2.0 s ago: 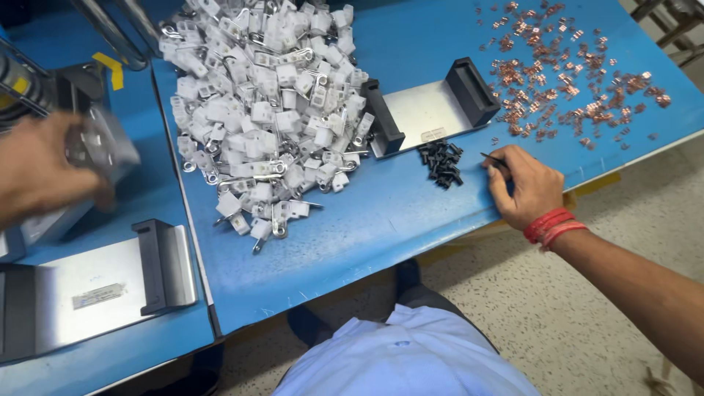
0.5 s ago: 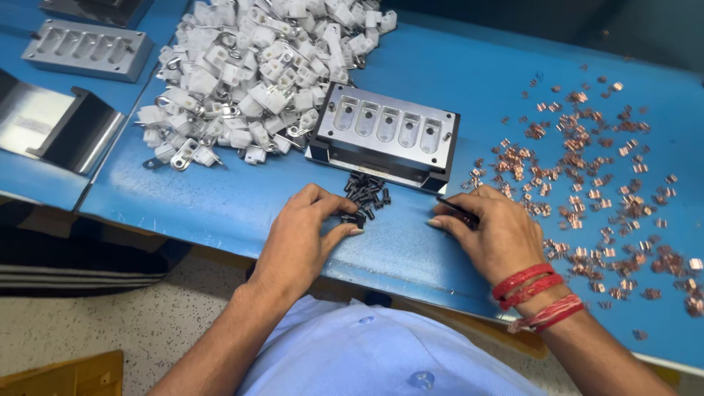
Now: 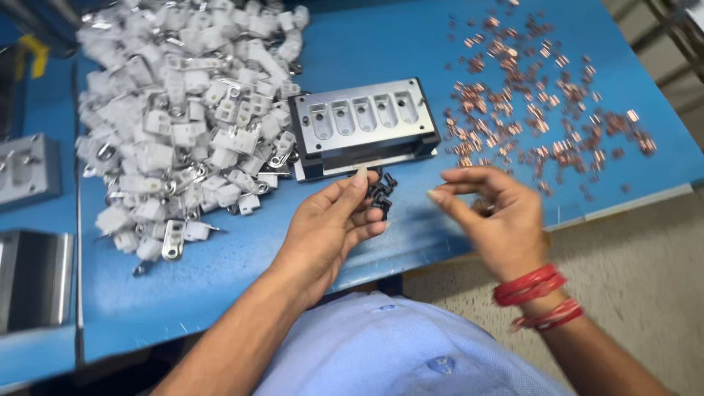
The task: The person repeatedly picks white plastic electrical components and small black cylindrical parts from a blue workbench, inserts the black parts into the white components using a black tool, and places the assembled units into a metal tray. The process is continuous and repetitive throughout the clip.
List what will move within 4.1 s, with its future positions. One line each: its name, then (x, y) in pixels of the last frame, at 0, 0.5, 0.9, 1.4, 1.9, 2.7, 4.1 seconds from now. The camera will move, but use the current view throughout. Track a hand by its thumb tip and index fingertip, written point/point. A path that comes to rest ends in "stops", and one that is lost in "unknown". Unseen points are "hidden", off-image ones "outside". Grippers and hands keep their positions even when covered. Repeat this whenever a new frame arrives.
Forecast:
black tweezers: (480, 205) (407, 220) (424, 193) (447, 171) (468, 163) (460, 164) (502, 172)
white plastic component with metal tab: hidden hidden hidden (186, 172) (349, 156) (393, 195) (331, 159)
small black cylindrical part: (381, 209) (366, 206) (384, 222) (417, 202) (414, 179) (413, 173) hidden
left hand: (358, 181)/(376, 186) (354, 199)/(370, 209) (332, 173)/(335, 172) (227, 139)/(202, 151) (377, 149)/(362, 127) (413, 207)/(419, 170) (336, 180)/(341, 150)
right hand: (436, 195)/(444, 176) (368, 220)/(375, 201) (390, 217)/(397, 199) (431, 213)/(426, 199) (428, 191)/(429, 182) (415, 188)/(420, 173) (442, 189)/(445, 168)

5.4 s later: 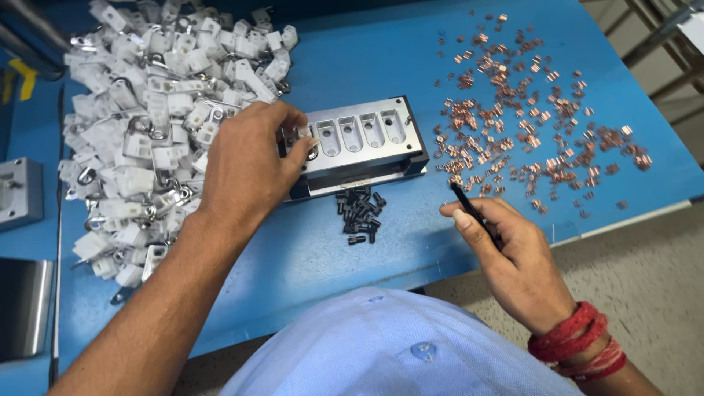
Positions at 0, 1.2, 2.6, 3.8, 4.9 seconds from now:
black tweezers: (476, 217) (447, 165) (436, 184) (436, 178) (419, 203)
white plastic component with metal tab: (306, 140) (295, 128) stops
white plastic component with metal tab: hidden hidden (203, 125) (397, 323) hidden
small black cylindrical part: hidden (395, 162) (400, 202) hidden hidden
left hand: (311, 141)/(296, 125) (383, 175)/(391, 185) (212, 131)/(202, 109) (425, 338)/(425, 317) outside
right hand: (459, 220)/(444, 214) (427, 170)/(413, 138) (416, 203)/(408, 193) (433, 196)/(427, 202) (421, 221)/(415, 229)

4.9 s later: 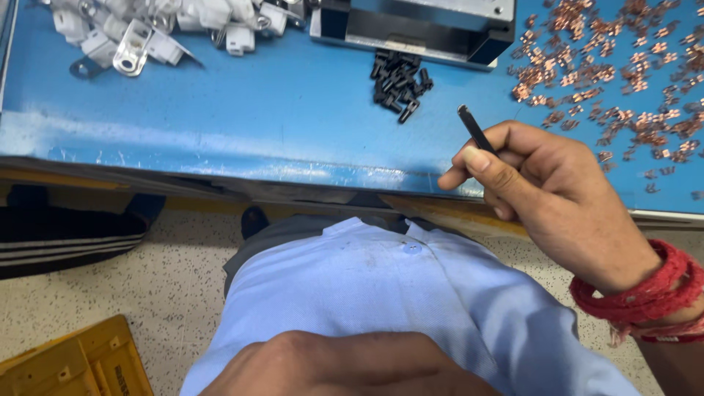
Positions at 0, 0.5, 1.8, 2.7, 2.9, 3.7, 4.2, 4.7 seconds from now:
black tweezers: (480, 136) (472, 175) (566, 87) (606, 102) (634, 126) (535, 57) (632, 10) (543, 6)
white plastic component with metal tab: hidden hidden (421, 104) hidden hidden outside stops
left hand: outside outside (428, 127)/(435, 103) unknown
right hand: (474, 158)/(460, 169) (446, 212)/(444, 200) (586, 83)/(535, 79) (631, 108)/(604, 94) (663, 81)/(625, 75) (501, 80)/(520, 67) (567, 27)/(583, 13) (460, 48)/outside

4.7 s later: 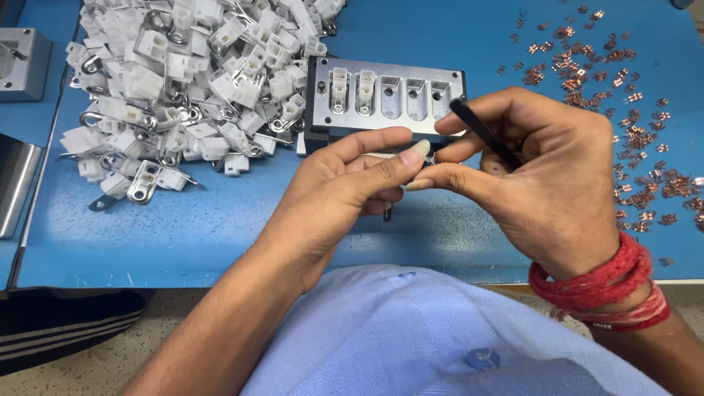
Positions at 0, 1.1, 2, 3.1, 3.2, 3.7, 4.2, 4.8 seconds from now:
black tweezers: (487, 136) (444, 172) (444, 170) (550, 145) (554, 140) (573, 108) (570, 172) (526, 181)
white plastic component with metal tab: hidden hidden (290, 110) (392, 159) (389, 162) (390, 111) (384, 93) (384, 93)
small black cylindrical part: (427, 161) (409, 189) (403, 180) hidden hidden hidden hidden hidden
left hand: (413, 155)/(412, 145) (398, 186)/(387, 156) (299, 111)/(287, 84) (410, 175)/(406, 149) (408, 181)/(402, 156) (403, 124)/(403, 87) (369, 141)/(357, 106) (392, 229)/(401, 228)
right hand: (425, 166)/(448, 123) (412, 193)/(409, 163) (408, 196)/(406, 178) (520, 164)/(524, 150) (547, 144)/(555, 135) (537, 113)/(562, 88) (542, 183)/(533, 167) (484, 198)/(498, 183)

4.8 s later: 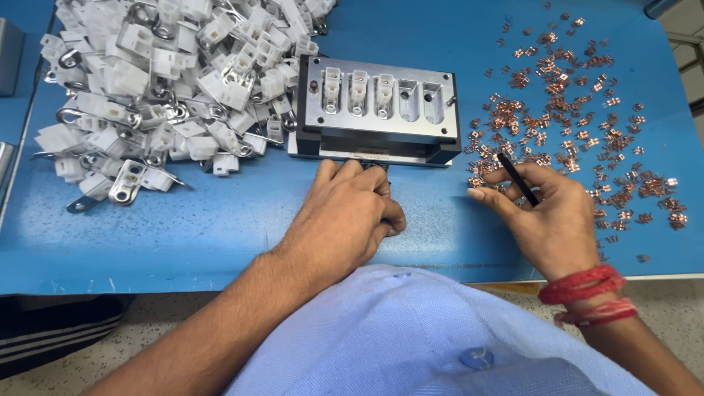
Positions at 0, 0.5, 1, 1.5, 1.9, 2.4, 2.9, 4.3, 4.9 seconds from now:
black tweezers: (518, 180) (513, 165) (481, 178) (453, 158) (439, 197) (432, 209) (415, 212) (487, 175) (610, 117)
white plastic component with metal tab: hidden hidden hidden hidden hidden hidden (201, 144) (382, 178) (408, 86)
small black cylindrical part: hidden hidden hidden (402, 173) (401, 221) (387, 222) (372, 226) hidden hidden
left hand: (390, 229)/(399, 228) (407, 205)/(406, 198) (384, 195)/(388, 191) (387, 163)/(394, 148) (389, 209)/(395, 183) (273, 169)/(248, 141) (221, 163)/(190, 140) (407, 194)/(408, 164) (420, 91)/(410, 46)
right hand: (477, 197)/(490, 183) (472, 182)/(492, 153) (443, 196)/(458, 175) (423, 175)/(416, 167) (416, 221)/(403, 214) (402, 238)/(397, 223) (386, 243)/(382, 226) (455, 172)/(459, 145) (607, 103)/(614, 92)

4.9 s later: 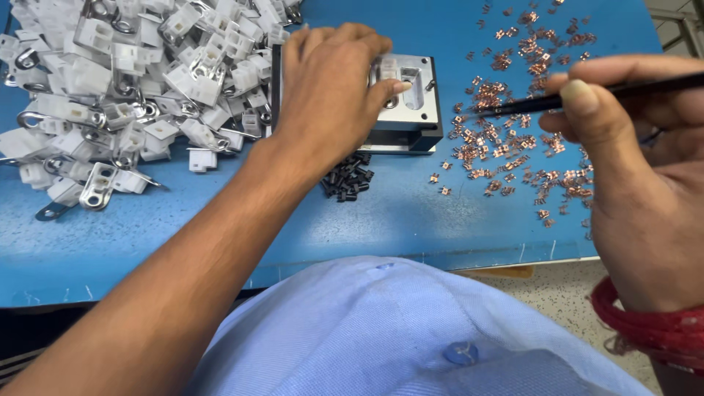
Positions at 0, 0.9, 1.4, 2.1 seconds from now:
black tweezers: (583, 97) (471, 191) (446, 201) (451, 166)
small black cylindrical part: hidden hidden (323, 206) (382, 180)
left hand: (400, 82)/(388, 37) (345, 233)/(336, 219) (330, 217)/(319, 203) (365, 175)/(382, 182)
right hand: (578, 83)/(587, 72) (438, 204)/(448, 191) (414, 214)/(421, 205) (399, 183)/(402, 135)

